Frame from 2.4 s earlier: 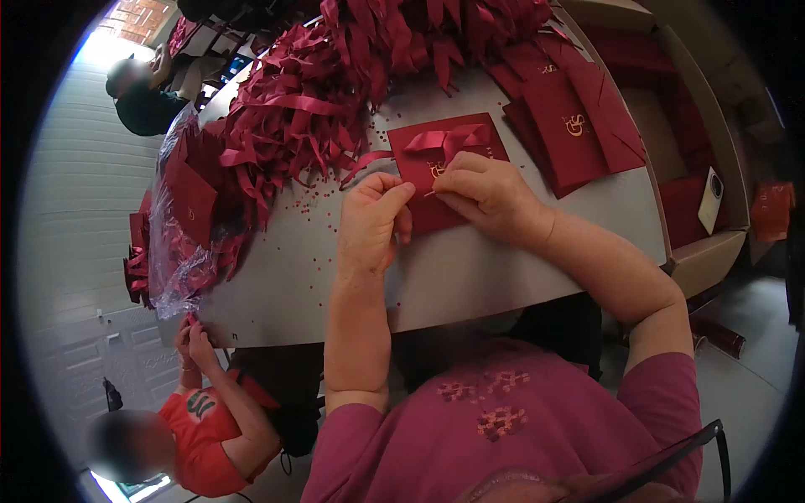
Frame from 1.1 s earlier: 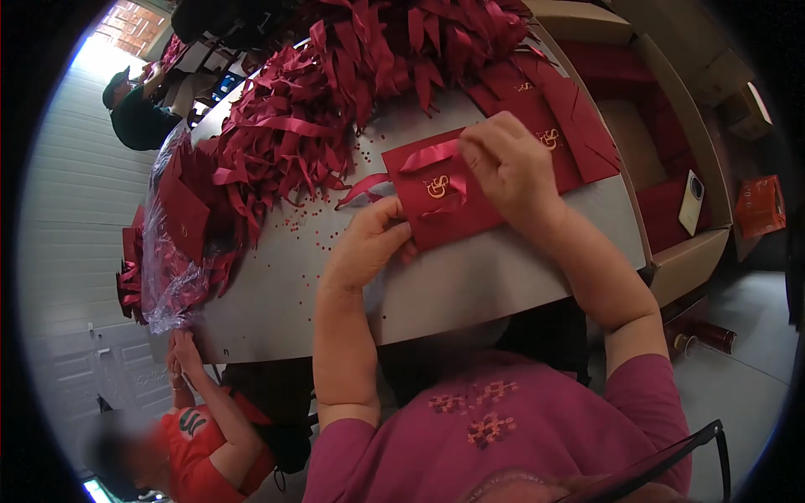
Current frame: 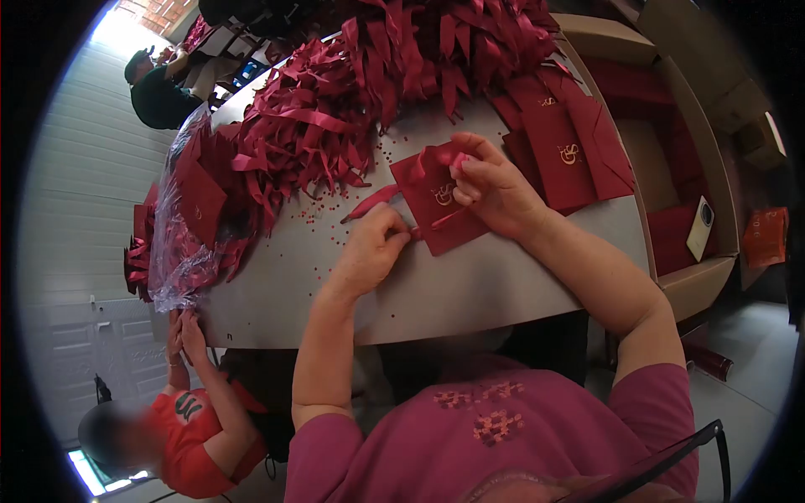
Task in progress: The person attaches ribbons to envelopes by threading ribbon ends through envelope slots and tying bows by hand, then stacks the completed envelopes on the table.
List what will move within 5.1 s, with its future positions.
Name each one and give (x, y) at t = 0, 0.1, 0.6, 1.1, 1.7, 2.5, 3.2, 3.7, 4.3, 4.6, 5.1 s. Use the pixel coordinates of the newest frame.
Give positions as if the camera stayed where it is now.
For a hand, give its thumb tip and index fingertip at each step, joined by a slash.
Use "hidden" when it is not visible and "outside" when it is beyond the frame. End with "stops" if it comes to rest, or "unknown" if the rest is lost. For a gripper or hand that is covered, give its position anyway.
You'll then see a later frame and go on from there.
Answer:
red paper envelope with gold logo: (440, 199) (440, 200) (439, 200) (442, 197) (444, 192) (439, 200) (438, 206) (438, 203) (447, 205) (437, 214) (433, 132)
red satin ribbon: (455, 161) (452, 158) (447, 164) (450, 167) (449, 162) (451, 173) (447, 178) (430, 198) (416, 224) (419, 215) (424, 197)
left hand: (404, 238)/(401, 232) (387, 247)/(383, 242) (386, 206)/(379, 201) (392, 193)/(396, 183) (403, 191)/(405, 167) (376, 197)/(384, 195) (391, 221)/(398, 208) (365, 240)/(368, 237) (320, 235)/(320, 224) (408, 201)/(394, 173) (383, 150)/(379, 140)
right hand: (468, 164)/(457, 140) (466, 163)/(455, 140) (463, 163)/(448, 145) (462, 173)/(451, 143) (463, 178)/(450, 146) (468, 173)/(451, 143) (464, 173)/(450, 148) (449, 184)/(439, 162) (444, 196)/(439, 174) (443, 208)/(435, 183) (447, 205)/(433, 157)

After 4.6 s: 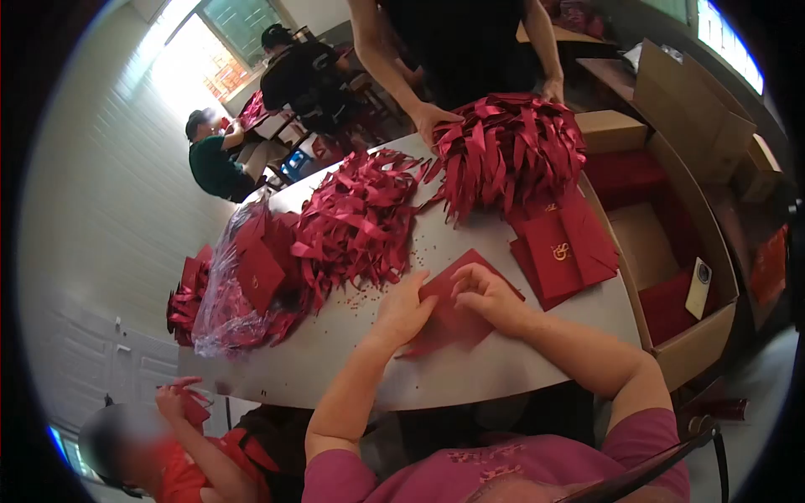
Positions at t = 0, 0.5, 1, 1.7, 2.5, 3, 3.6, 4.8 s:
red paper envelope with gold logo: (455, 306) (450, 243) (475, 241) (470, 268) (485, 115) (498, 130) stops
red satin ribbon: (441, 306) (445, 292) (466, 285) (475, 303) (492, 132) (505, 155) stops
red paper envelope with gold logo: (569, 250) (569, 250) (569, 250) (569, 250) (569, 250) (569, 250) (540, 262) (465, 273)
left hand: (434, 296)/(424, 274) (416, 256)/(414, 248) (402, 249)/(430, 256) (422, 258)/(435, 268) (429, 257)/(440, 269) (432, 258)/(443, 266) (478, 285)/(490, 289) (437, 283)/(419, 270)
right hand: (459, 301)/(454, 282) (460, 297)/(450, 262) (488, 269)/(484, 258) (495, 292)/(484, 281) (494, 127)/(494, 117) (561, 199)/(570, 170) (547, 250)/(574, 201) (384, 237)/(388, 229)

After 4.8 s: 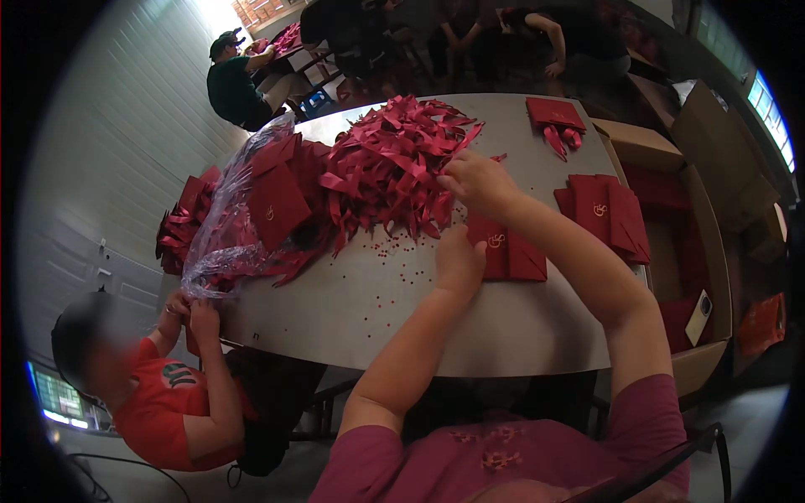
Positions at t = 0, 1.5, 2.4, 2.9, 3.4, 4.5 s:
red paper envelope with gold logo: (507, 243) (524, 272) (529, 282) (529, 278) (533, 280) (541, 288)
red satin ribbon: (450, 180) (621, 201) (601, 279) (603, 280) (604, 272) (608, 284)
left hand: (480, 247)/(465, 229) (494, 248)/(498, 236) (501, 246)/(505, 248) (506, 248)/(505, 241) (512, 252)/(513, 247) (513, 262)/(519, 250)
right hand: (442, 185)/(447, 177) (628, 145)/(622, 142) (532, 250)/(531, 246) (530, 251)/(528, 249) (529, 252)/(531, 248) (535, 256)/(535, 262)

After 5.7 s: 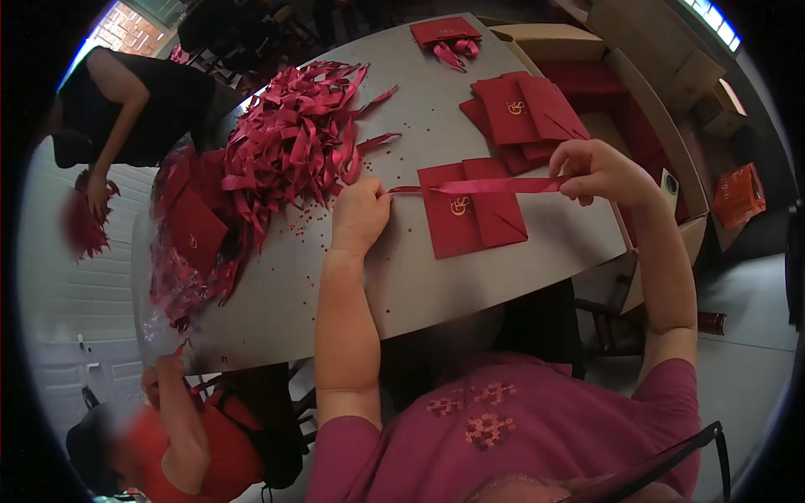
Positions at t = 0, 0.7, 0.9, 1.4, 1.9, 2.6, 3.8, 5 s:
red paper envelope with gold logo: (472, 207) (472, 207) (476, 211) (460, 192) (456, 191) (452, 188) (457, 189) (456, 174)
red satin ribbon: (484, 186) (497, 145) (473, 194) (456, 179) (447, 177) (428, 165) (436, 160) (436, 170)
left hand: (388, 194)/(378, 196) (416, 218)/(408, 227) (451, 236)/(434, 241) (420, 191)/(415, 184) (421, 200)/(418, 189) (423, 200)/(416, 188) (419, 190)/(417, 190) (427, 202)/(420, 201)
right hand: (567, 193)/(556, 176) (537, 111)/(524, 104) (470, 188)/(461, 191) (442, 168)/(438, 167) (438, 172)/(433, 170) (438, 184)/(434, 175) (451, 187)/(448, 180) (448, 215)/(447, 210)

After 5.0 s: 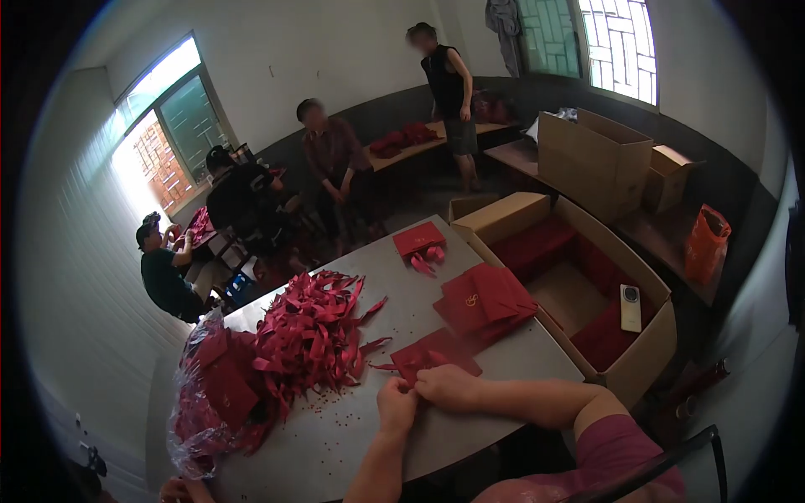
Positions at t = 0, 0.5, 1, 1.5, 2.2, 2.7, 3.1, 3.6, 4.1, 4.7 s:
red satin ribbon: (415, 363) (425, 350) (420, 356) (434, 352) (429, 358) (419, 357) (425, 355) (420, 359) (411, 380) (413, 396)
left hand: (414, 386)/(409, 386) (412, 387)/(411, 376) (418, 395)/(425, 387) (415, 391)/(422, 390) (416, 392)/(414, 391) (385, 388)/(382, 385) (389, 389)/(386, 387) (383, 391)/(381, 389) (365, 410)/(362, 408) (425, 413)/(408, 389)
right hand: (428, 394)/(426, 390) (425, 384)/(424, 381) (428, 384)/(426, 378) (443, 350)/(452, 347) (436, 334)/(428, 329) (427, 353)/(415, 343) (430, 347)/(419, 335) (426, 353)/(417, 340) (428, 356)/(421, 347) (426, 366)/(420, 356)

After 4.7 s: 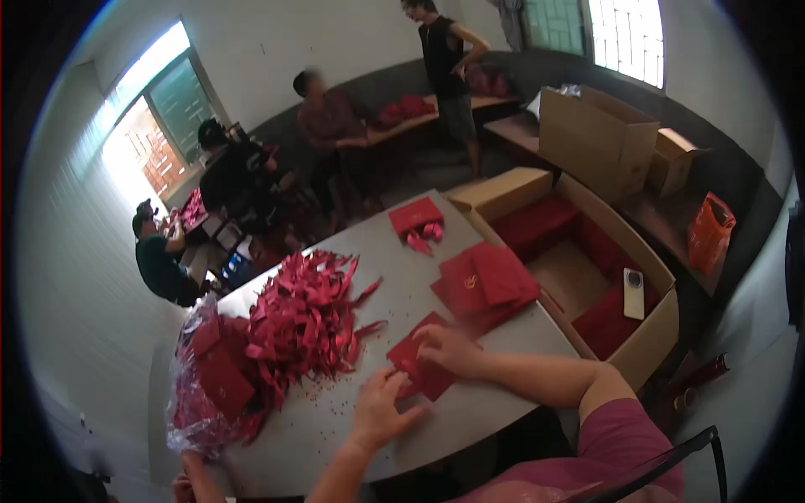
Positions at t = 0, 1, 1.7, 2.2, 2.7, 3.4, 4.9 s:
red paper envelope with gold logo: (429, 357) (430, 377) (435, 377) stops
red satin ribbon: (409, 386) (391, 413) (394, 423) (391, 423) (394, 413) (398, 399) hidden
red satin ribbon: (370, 329) (370, 329) (370, 329) (370, 329) (370, 329) (370, 329) (535, 290)
left hand: (421, 403)/(404, 378) (374, 352)/(384, 356) (387, 368)/(376, 351) (402, 366)/(390, 368) (401, 362)/(387, 367) (400, 360)/(400, 358) (399, 356)/(397, 352)
right hand: (422, 353)/(416, 342) (433, 336)/(422, 314) (432, 345)/(428, 338) (432, 342)/(429, 332) (433, 341)/(431, 331) (433, 345)/(431, 337) (569, 208)/(565, 197)

